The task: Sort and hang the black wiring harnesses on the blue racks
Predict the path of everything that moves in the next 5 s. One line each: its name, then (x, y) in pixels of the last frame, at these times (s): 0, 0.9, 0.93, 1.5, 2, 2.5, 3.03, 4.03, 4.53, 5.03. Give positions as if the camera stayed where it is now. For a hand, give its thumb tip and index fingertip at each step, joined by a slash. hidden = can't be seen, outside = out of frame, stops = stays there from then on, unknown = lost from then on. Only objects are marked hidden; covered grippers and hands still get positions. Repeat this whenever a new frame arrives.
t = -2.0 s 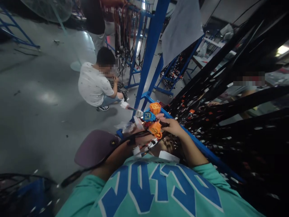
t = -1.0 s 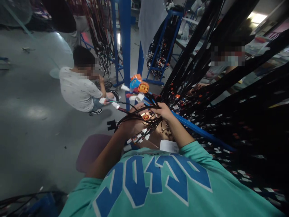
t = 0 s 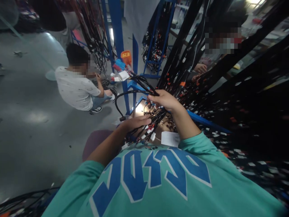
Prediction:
black wiring harness with orange, blue and white connectors: (149, 110) (161, 138) (161, 139) (176, 150) (178, 155) (175, 162) (184, 177) (199, 195) (213, 213) (201, 171)
left hand: (151, 121)/(155, 121) (152, 129)/(168, 140) (153, 130)/(167, 141) (176, 160)/(177, 161) (166, 153)/(184, 169) (165, 159)/(186, 176) (179, 171)/(190, 167) (186, 173)/(202, 173) unknown
right hand: (146, 96)/(148, 100) (169, 140)/(163, 132) (168, 142)/(162, 134) (180, 150)/(175, 143) (190, 148)/(186, 150) (190, 147)/(187, 151) (217, 197)/(208, 180) outside outside (220, 211)/(213, 190)

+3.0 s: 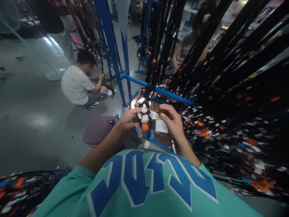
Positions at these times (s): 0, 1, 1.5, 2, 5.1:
black wiring harness with orange, blue and white connectors: (146, 111) (149, 111) (150, 111) (156, 105) (148, 95)
right hand: (161, 114)/(158, 108) (156, 131)/(155, 117) (153, 134)/(150, 115) (156, 111)/(157, 108) (161, 141)/(159, 135)

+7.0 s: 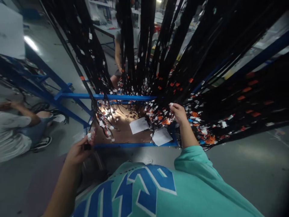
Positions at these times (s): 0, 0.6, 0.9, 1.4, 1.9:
black wiring harness with orange, blue and white connectors: hidden (93, 113) (93, 113) (89, 116) (84, 115)
black wiring harness with white connectors: (172, 104) (172, 108) (171, 108) (164, 111) hidden
right hand: (170, 107)/(169, 105) (169, 110)/(168, 107) (168, 111)/(167, 108) (163, 115)/(163, 111) (145, 144)/(144, 140)

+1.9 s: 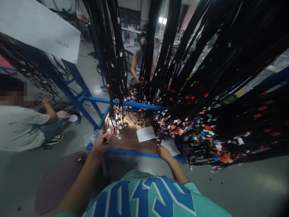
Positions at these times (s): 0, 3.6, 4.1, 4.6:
black wiring harness with orange, blue and white connectors: (112, 115) (96, 103) stops
black wiring harness with white connectors: hidden (125, 120) (124, 114) hidden
right hand: (156, 151)/(155, 147) (120, 124)/(121, 124) (121, 111)/(121, 111) unknown

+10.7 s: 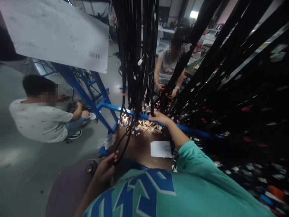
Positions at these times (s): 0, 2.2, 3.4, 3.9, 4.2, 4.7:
black wiring harness with white connectors: (152, 111) (140, 147) (138, 157) (139, 158) stops
left hand: (115, 155)/(118, 152) (116, 157)/(136, 164) (121, 196)/(123, 187) (122, 192)/(123, 186) (123, 193)/(122, 187) (111, 171)/(113, 160)
right hand: (149, 116)/(151, 116) (144, 123)/(142, 126) (141, 133)/(144, 138) (143, 133)/(146, 137) (143, 133)/(146, 137) (145, 134)/(148, 138)

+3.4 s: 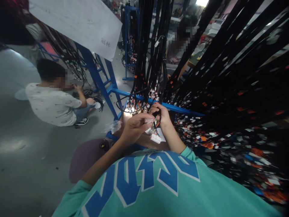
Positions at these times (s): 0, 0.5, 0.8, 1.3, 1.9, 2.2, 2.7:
black wiring harness with white connectors: (156, 113) (157, 115) (157, 115) (157, 115) (162, 115) (163, 115) (161, 111)
left hand: (152, 125)/(153, 119) (151, 126)/(152, 120) (151, 126)/(151, 121) (142, 113)/(141, 109) (141, 112)/(141, 111) (141, 109)/(143, 115) (137, 112)/(143, 115)
right hand: (154, 103)/(157, 105) (155, 103)/(158, 105) (156, 103)/(159, 106) (158, 104)/(161, 106) (164, 101)/(168, 104) stops

